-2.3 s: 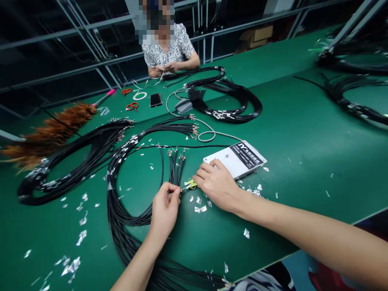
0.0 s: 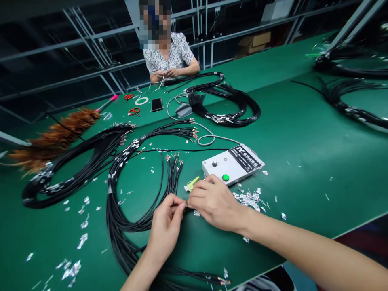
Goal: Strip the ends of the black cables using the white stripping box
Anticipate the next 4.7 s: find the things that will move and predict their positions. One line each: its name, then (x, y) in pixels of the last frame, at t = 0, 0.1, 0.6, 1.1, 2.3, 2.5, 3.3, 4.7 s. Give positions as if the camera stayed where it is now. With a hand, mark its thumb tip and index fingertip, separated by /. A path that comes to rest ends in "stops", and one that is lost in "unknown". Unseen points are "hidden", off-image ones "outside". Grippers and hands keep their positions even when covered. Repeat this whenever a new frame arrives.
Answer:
black cable: (185, 205) (183, 203) (182, 191) (184, 189) (142, 174) hidden hidden hidden
black cable: hidden hidden (193, 260) (193, 260) hidden hidden (179, 247) (185, 215)
left hand: (187, 202)/(184, 209) (184, 199)/(182, 207) (182, 190)/(181, 195) (183, 188)/(183, 193) (145, 173)/(143, 169) (165, 199)/(150, 182) (168, 247)/(170, 258) (192, 216)/(189, 221)
right hand: (190, 201)/(192, 206) (195, 193)/(195, 196) (197, 180)/(200, 186) (200, 184)/(198, 179) (204, 262)/(195, 263) (195, 277)/(188, 269) (205, 233)/(195, 231) (192, 213)/(193, 214)

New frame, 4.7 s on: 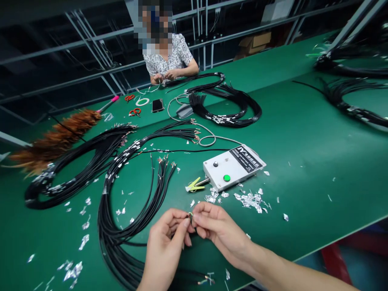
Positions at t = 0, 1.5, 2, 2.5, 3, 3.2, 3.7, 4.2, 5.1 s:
black cable: (187, 217) (184, 219) (188, 213) (188, 214) (183, 196) (182, 193) (184, 191) (184, 190) (151, 177)
left hand: (194, 217)/(191, 222) (188, 219)/(185, 221) (189, 211)/(191, 212) (191, 211)/(190, 218) (183, 194)/(182, 200) (184, 190)/(181, 195) (185, 189)/(183, 194) (185, 188)/(185, 194) (137, 167)/(134, 171)
right hand: (193, 214)/(195, 215) (185, 215)/(186, 217) (190, 212)/(194, 218) (191, 215)/(196, 214) (200, 183)/(199, 183) (199, 179)/(202, 186) (199, 180)/(201, 185) (235, 179)/(226, 179) (228, 221)/(220, 223)

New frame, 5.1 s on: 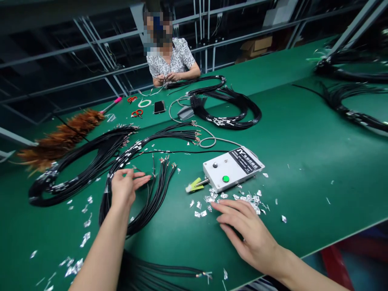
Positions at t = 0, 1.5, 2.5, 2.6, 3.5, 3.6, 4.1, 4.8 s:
black cable: (181, 268) (187, 221) (182, 217) (182, 219) (187, 213) (185, 212) (188, 211) (181, 197)
left hand: (138, 167)/(135, 170) (188, 223)/(190, 229) (189, 217)/(180, 222) (189, 218)/(180, 223) (188, 211)/(185, 216) (187, 208)/(184, 215) (186, 207)/(186, 214) (182, 195)/(179, 201)
right hand: (227, 221)/(219, 223) (195, 213)/(192, 211) (186, 214)/(187, 212) (180, 217)/(185, 216) (197, 210)/(194, 216) (203, 205)/(198, 209) (198, 203)/(201, 212) (198, 184)/(197, 184)

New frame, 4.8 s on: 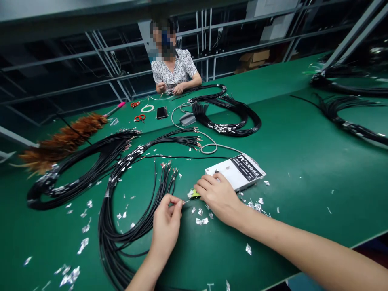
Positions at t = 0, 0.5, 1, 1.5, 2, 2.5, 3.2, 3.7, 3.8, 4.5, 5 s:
black cable: (182, 203) (185, 197) (185, 197) (174, 199) hidden hidden hidden hidden hidden hidden hidden
black cable: hidden hidden hidden hidden (176, 287) (190, 251) (183, 228) (181, 227) (181, 227) (181, 232) (181, 231)
left hand: (184, 200)/(180, 206) (186, 194)/(184, 199) (187, 193)/(185, 199) (176, 197)/(174, 202) (146, 176)/(140, 169) (187, 250)/(190, 258) (181, 229)/(188, 236) (186, 226)/(184, 238) (186, 225)/(184, 237) (185, 230)/(186, 243) (185, 230)/(185, 244)
right hand: (200, 190)/(199, 190) (199, 187)/(201, 192) (233, 185)/(224, 185) (239, 197)/(231, 199) (224, 228)/(213, 230) (212, 235)/(205, 234) (192, 223)/(188, 221) (197, 235)/(184, 225) (196, 230)/(189, 214) (188, 228)/(188, 230) (183, 229)/(184, 231)

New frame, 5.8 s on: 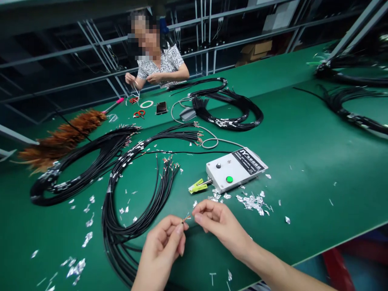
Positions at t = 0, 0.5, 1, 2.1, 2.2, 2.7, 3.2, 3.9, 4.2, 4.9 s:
black cable: (183, 221) (183, 222) (185, 225) (190, 219) (190, 219) (188, 220) (187, 216) (186, 194) (187, 190) (188, 190)
left hand: (186, 221)/(187, 231) (186, 221)/(186, 232) (187, 225)/(189, 236) (187, 217)/(189, 222) (187, 221)/(191, 225) (189, 216)/(189, 223) (186, 216)/(190, 225) (186, 192)/(186, 200) (188, 190)/(188, 196) (188, 189)/(188, 196)
right hand: (191, 215)/(193, 218) (185, 219)/(189, 222) (189, 223)/(186, 221) (187, 222)/(194, 228) (190, 221)/(195, 227) (200, 214)/(197, 211) (198, 209)/(199, 213) (201, 182)/(202, 185) (202, 181)/(202, 185) (217, 178)/(213, 173)

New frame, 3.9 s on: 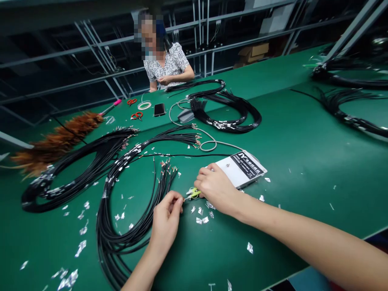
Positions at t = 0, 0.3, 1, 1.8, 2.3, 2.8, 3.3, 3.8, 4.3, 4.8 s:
black cable: (183, 200) (184, 196) (185, 196) (169, 202) hidden hidden hidden hidden hidden hidden
black cable: hidden hidden hidden hidden hidden hidden (203, 252) (198, 242) (191, 232) (187, 230)
left hand: (183, 198)/(183, 205) (185, 195)/(186, 201) (186, 194)/(186, 201) (169, 202)/(169, 204) (151, 184)/(150, 184) unknown
right hand: (199, 186)/(200, 189) (201, 185)/(200, 189) (215, 183)/(211, 178) (248, 248)/(238, 242) (207, 235)/(194, 235) (210, 242)/(201, 246) (213, 247)/(208, 244) (199, 240)/(203, 242) (192, 231)/(197, 238) (186, 230)/(191, 233)

